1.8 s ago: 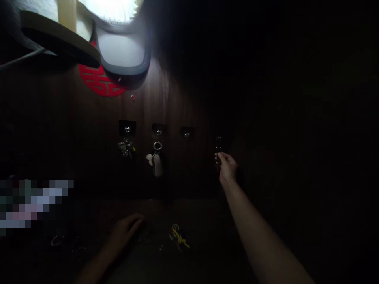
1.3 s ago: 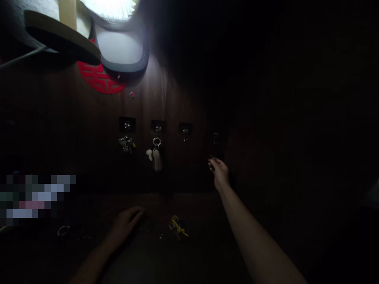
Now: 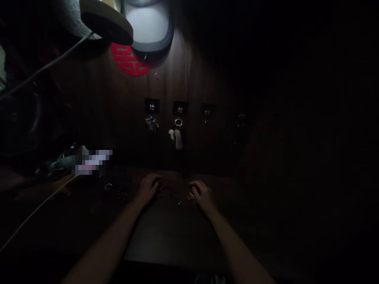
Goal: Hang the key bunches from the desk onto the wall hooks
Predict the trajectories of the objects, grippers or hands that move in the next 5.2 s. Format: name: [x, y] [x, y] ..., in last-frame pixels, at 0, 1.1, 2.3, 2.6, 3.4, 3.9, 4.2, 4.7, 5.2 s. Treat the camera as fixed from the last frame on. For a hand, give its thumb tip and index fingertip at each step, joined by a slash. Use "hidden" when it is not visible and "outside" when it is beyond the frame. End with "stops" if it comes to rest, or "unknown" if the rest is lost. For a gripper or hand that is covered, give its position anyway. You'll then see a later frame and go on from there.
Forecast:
left hand: [158, 182]/[163, 179] [172, 184]/[172, 187] [168, 188]/[169, 184] [162, 180]/[162, 180] [164, 182]/[163, 178] [175, 193]/[178, 189] [180, 197]/[180, 193] [179, 190]/[179, 190] [176, 184]/[176, 185]
right hand: [193, 187]/[187, 186] [185, 190]/[180, 189] [194, 179]/[194, 181] [194, 179]/[196, 180] [188, 194]/[186, 192] [187, 194]/[182, 189] [184, 191]/[180, 184] [182, 187]/[182, 180] [179, 187]/[179, 184]

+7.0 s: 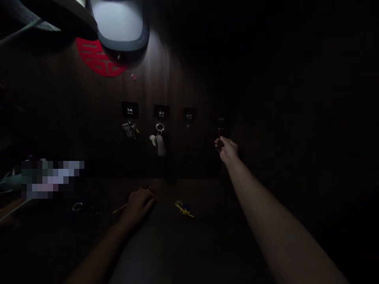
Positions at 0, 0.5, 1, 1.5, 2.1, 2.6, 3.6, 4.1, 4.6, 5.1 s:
keys with yellow cord and blue fob: [184, 209] [184, 209] [184, 209] [184, 209] [168, 209] [166, 202] [158, 205] [163, 205] stops
left hand: [153, 200]/[154, 201] [153, 200]/[154, 200] [149, 196]/[153, 192] [143, 191]/[146, 189] [156, 203]/[161, 199] [163, 204]/[165, 204] [156, 191]/[158, 195] [164, 203]/[169, 198] [162, 203]/[169, 197] [166, 206]/[170, 206]
right hand: [220, 138]/[222, 138] [217, 154]/[218, 154] [196, 180]/[197, 177] [181, 197]/[181, 198] [168, 200]/[168, 201] [168, 191]/[169, 192] [168, 198]/[161, 193] [168, 194]/[168, 195] [170, 191]/[171, 192] [170, 191]/[171, 193]

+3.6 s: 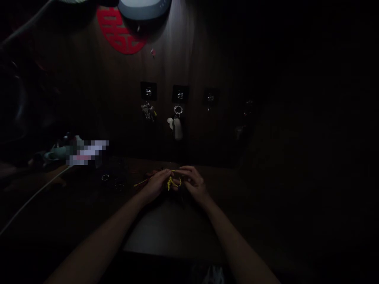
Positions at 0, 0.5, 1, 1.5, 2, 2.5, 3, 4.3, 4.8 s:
keys with yellow cord and blue fob: [174, 184] [179, 185] [181, 186] [182, 187] [184, 184] [186, 182] [229, 150] [243, 125] [243, 124]
left hand: [173, 172]/[174, 175] [180, 183]/[185, 180] [178, 183]/[185, 179] [182, 186]/[186, 186] [181, 182]/[186, 177] [182, 185]/[187, 180] [185, 191]/[187, 187] [184, 191]/[187, 188] [183, 193]/[186, 191]
right hand: [183, 179]/[177, 173] [185, 175]/[184, 176] [187, 173]/[187, 174] [186, 173]/[187, 175] [187, 172]/[187, 175] [196, 166]/[195, 168] [234, 138]/[232, 140] [244, 132]/[247, 126] [211, 168]/[210, 163]

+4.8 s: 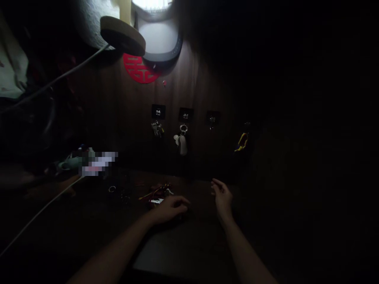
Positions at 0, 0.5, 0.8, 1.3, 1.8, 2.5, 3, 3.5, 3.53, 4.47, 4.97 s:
keys with red strap: [156, 201] [160, 202] [162, 203] [176, 217] [174, 213] [178, 211] [178, 211] [181, 205] [181, 205] [202, 191] [242, 171]
keys with beaded strap: [165, 189] [165, 189] [167, 191] [187, 205] [187, 199] [199, 196] [198, 201] [199, 201] stops
keys with brown cord loop: [149, 194] [149, 194] [152, 193] [157, 192] [163, 190] [161, 193] hidden hidden hidden hidden hidden
left hand: [187, 208]/[191, 206] [176, 199]/[181, 198] [159, 192]/[160, 186] [178, 204]/[182, 198] [160, 186]/[162, 181] [160, 190]/[163, 187] [171, 209]/[177, 206] [175, 198]/[174, 198] [176, 198]/[174, 198] [170, 193]/[173, 193] [171, 195]/[173, 195]
right hand: [214, 184]/[213, 179] [203, 190]/[198, 187] [202, 191]/[197, 189] [193, 202]/[183, 196] [193, 198]/[192, 195] [203, 189]/[204, 187] [202, 195]/[199, 193] [193, 194]/[189, 192] [191, 194]/[187, 193] [205, 185]/[204, 184] [242, 160]/[242, 158]

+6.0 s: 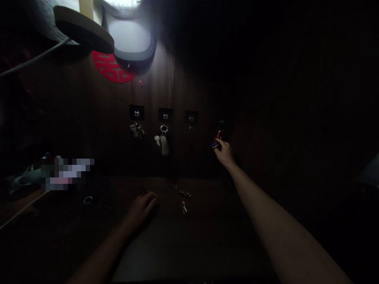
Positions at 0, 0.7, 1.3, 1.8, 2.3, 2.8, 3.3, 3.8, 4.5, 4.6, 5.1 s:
keys with beaded strap: [184, 196] [184, 196] [181, 198] [175, 194] [168, 189] [176, 193] [162, 206] [175, 198] [171, 196] [172, 197] [185, 192]
left hand: [157, 200]/[159, 201] [156, 201]/[159, 203] [156, 202]/[159, 202] [156, 202]/[159, 202] [164, 207]/[166, 202] [162, 200]/[163, 200] [157, 193]/[158, 189] [159, 200]/[158, 190] [161, 200]/[163, 192] [163, 203]/[167, 198] [162, 201]/[162, 200]
right hand: [216, 148]/[213, 139] [207, 169]/[206, 158] [187, 190]/[183, 183] [178, 193]/[178, 192] [173, 191]/[173, 189] [179, 187]/[181, 188] [175, 190]/[175, 194] [163, 210]/[160, 201] [171, 196]/[167, 188] [173, 195]/[169, 186] [180, 195]/[180, 188]

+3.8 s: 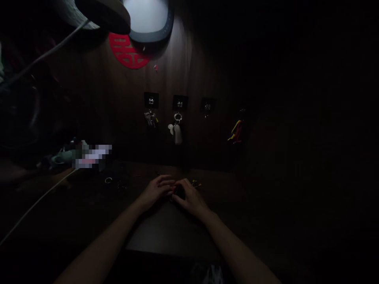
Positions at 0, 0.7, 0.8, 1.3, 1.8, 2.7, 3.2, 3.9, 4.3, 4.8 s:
keys with beaded strap: [188, 185] [184, 182] [185, 183] [198, 180] [223, 155] [244, 130] [237, 137] stops
left hand: [172, 187]/[171, 177] [174, 187]/[175, 179] [176, 189]/[180, 185] [174, 187]/[174, 187] [176, 190]/[177, 186] [178, 191]/[179, 189] [178, 192]/[179, 190] [178, 192]/[178, 190] [174, 187]/[175, 186] [150, 172]/[151, 169]
right hand: [175, 196]/[173, 187] [184, 184]/[179, 176] [185, 183]/[181, 174] [192, 183]/[192, 177] [219, 151]/[222, 150] [247, 119]/[253, 120] [239, 141]/[239, 140] [219, 167]/[220, 162] [200, 176]/[199, 175] [190, 184]/[186, 185]

